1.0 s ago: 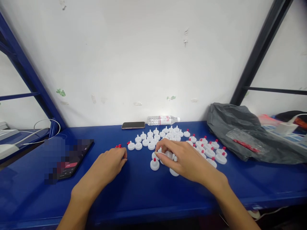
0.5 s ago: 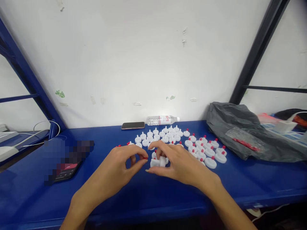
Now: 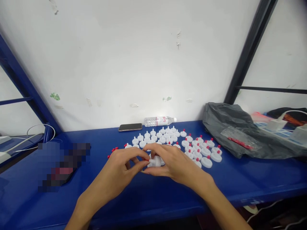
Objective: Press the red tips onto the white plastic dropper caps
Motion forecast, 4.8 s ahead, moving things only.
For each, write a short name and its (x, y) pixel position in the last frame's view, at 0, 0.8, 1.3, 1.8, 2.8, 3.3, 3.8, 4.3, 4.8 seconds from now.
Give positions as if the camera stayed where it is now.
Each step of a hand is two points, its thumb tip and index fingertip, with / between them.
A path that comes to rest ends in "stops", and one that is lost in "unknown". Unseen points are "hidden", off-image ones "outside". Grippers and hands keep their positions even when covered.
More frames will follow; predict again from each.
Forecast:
white plastic dropper cap: (155, 162) hidden hidden hidden (148, 152) (150, 151) (178, 133) (177, 138) (179, 138)
small red tip: (145, 164) (157, 174) hidden hidden hidden hidden hidden hidden hidden
left hand: (148, 161)/(150, 163) (161, 177)/(158, 149) (155, 171)/(165, 148) (151, 174)/(167, 150) (150, 157)/(157, 146) (154, 153)/(158, 147) (119, 146)/(121, 144) (116, 154)/(119, 154) (118, 157)/(121, 158)
right hand: (145, 173)/(143, 153) (148, 161)/(147, 168) (143, 172)/(135, 170) (147, 173)/(133, 172) (147, 159)/(144, 155) (151, 155)/(149, 154) (179, 128)/(179, 128) (182, 135)/(181, 135) (175, 134)/(175, 135)

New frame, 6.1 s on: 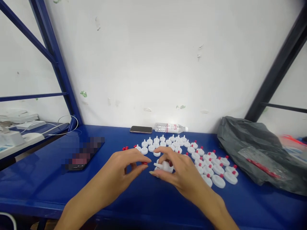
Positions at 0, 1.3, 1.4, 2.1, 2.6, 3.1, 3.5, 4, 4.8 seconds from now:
white plastic dropper cap: (165, 167) (153, 172) (153, 173) (161, 151) (185, 142) (187, 147) hidden hidden hidden
small red tip: (145, 164) hidden hidden (166, 156) (181, 147) (188, 142) hidden hidden hidden
white plastic dropper cap: hidden hidden hidden hidden hidden hidden (184, 147) (183, 146) (165, 171)
small red tip: hidden hidden hidden hidden hidden hidden hidden (128, 153) (152, 167)
left hand: (147, 164)/(152, 164) (156, 176)/(162, 160) (157, 178)/(165, 171) (147, 151)/(146, 143) (122, 141)/(114, 125) (126, 155)/(130, 155) (127, 154)/(129, 156) (132, 150)/(131, 153) (158, 169)/(159, 170)
right hand: (152, 172)/(153, 154) (146, 175)/(143, 164) (146, 174)/(143, 164) (166, 155)/(163, 155) (183, 140)/(182, 140) (185, 144)/(184, 144) (184, 145)/(183, 145) (178, 146)/(178, 147) (156, 185)/(157, 160)

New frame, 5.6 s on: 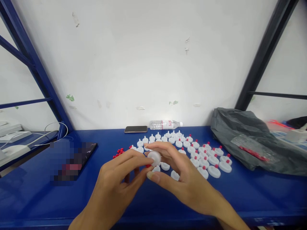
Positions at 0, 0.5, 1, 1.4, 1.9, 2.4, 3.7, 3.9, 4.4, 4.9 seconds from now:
white plastic dropper cap: (154, 158) (156, 160) (165, 153) (168, 133) (174, 142) hidden hidden hidden hidden hidden
white plastic dropper cap: hidden hidden hidden hidden hidden (170, 137) (154, 157) (154, 157) (155, 157) (148, 158)
small red tip: hidden hidden hidden hidden hidden (119, 157) (145, 157) (146, 158) (148, 160) (155, 148)
left hand: (147, 164)/(156, 165) (152, 170)/(165, 171) (121, 154)/(125, 154) (118, 158)/(121, 158) (118, 158)/(119, 160) (123, 156)/(122, 162) (140, 159)/(148, 159) (142, 160)/(149, 160) (150, 161)/(143, 154) (154, 162)/(155, 144)
right hand: (149, 177)/(146, 148) (153, 179)/(154, 156) (162, 155)/(161, 158) (164, 132)/(162, 134) (171, 139)/(171, 141) (167, 138)/(167, 139) (145, 170)/(151, 154) (146, 171)/(153, 156) (148, 158)/(151, 160) (144, 162)/(143, 161)

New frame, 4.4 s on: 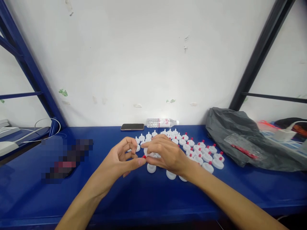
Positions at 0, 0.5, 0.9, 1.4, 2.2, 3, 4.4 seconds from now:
white plastic dropper cap: (152, 154) (144, 155) (149, 142) (154, 131) (164, 141) hidden hidden
small red tip: (144, 157) (151, 146) (156, 138) (160, 131) hidden hidden hidden
white plastic dropper cap: hidden hidden hidden hidden hidden (158, 137) (154, 153)
small red tip: hidden hidden hidden hidden hidden (124, 156) (144, 153)
left hand: (146, 158)/(139, 151) (151, 159)/(151, 142) (149, 159)/(151, 148) (137, 144)/(138, 146) (117, 154)/(121, 153) (122, 154)/(123, 157) (148, 150)/(146, 153)
right hand: (145, 155)/(147, 157) (140, 159)/(139, 158) (141, 160)/(137, 161) (157, 133)/(157, 134) (160, 138)/(159, 138) (157, 136)/(157, 135) (143, 156)/(150, 152)

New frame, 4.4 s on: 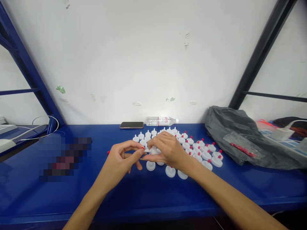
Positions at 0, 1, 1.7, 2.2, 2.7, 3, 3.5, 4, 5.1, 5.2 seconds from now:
white plastic dropper cap: (153, 151) (154, 150) (149, 153) (143, 155) (158, 131) (161, 139) (161, 144) hidden hidden hidden
small red tip: (143, 151) (144, 152) (147, 157) hidden hidden hidden hidden hidden hidden hidden
small red tip: hidden hidden hidden hidden hidden hidden hidden (113, 152) (130, 146) (132, 145)
left hand: (147, 148)/(145, 151) (149, 151)/(145, 155) (154, 159)/(155, 148) (154, 161)/(147, 154) (130, 140)/(130, 141) (114, 146)/(114, 146) (112, 154)/(113, 153) (116, 153)/(116, 154) (132, 145)/(133, 147) (135, 146)/(136, 145)
right hand: (142, 154)/(149, 150) (143, 154)/(149, 151) (144, 157)/(147, 159) (143, 162)/(142, 158) (156, 132)/(155, 132) (160, 135)/(158, 134) (159, 142)/(158, 143) (154, 140)/(152, 145) (149, 149)/(147, 148) (149, 150)/(146, 149)

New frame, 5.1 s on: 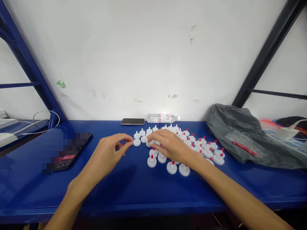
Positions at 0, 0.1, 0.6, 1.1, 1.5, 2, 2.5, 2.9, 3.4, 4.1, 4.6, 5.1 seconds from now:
white plastic dropper cap: (153, 142) (152, 143) (150, 146) (144, 148) (143, 148) (143, 148) (143, 148) (144, 148) (143, 151) (163, 135) (163, 137) (162, 139)
small red tip: (131, 142) (134, 141) (141, 146) hidden hidden hidden hidden hidden hidden hidden hidden hidden
left hand: (134, 142)/(134, 143) (137, 142)/(138, 141) (145, 147)/(146, 146) (150, 153)/(153, 139) (150, 153)/(152, 141) (151, 152)/(152, 142) (149, 154)/(154, 141) (150, 156)/(154, 142) (151, 157)/(155, 145) (114, 133)/(99, 116) (113, 146)/(113, 146) (117, 149)/(116, 151)
right hand: (151, 145)/(148, 144) (151, 146)/(148, 145) (150, 147)/(147, 149) (147, 153)/(146, 157) (146, 152)/(147, 157) (144, 152)/(147, 153) (145, 152)/(145, 152) (145, 153)/(144, 153) (146, 154)/(144, 155) (159, 130)/(158, 131) (158, 132)/(155, 132) (157, 135)/(154, 136)

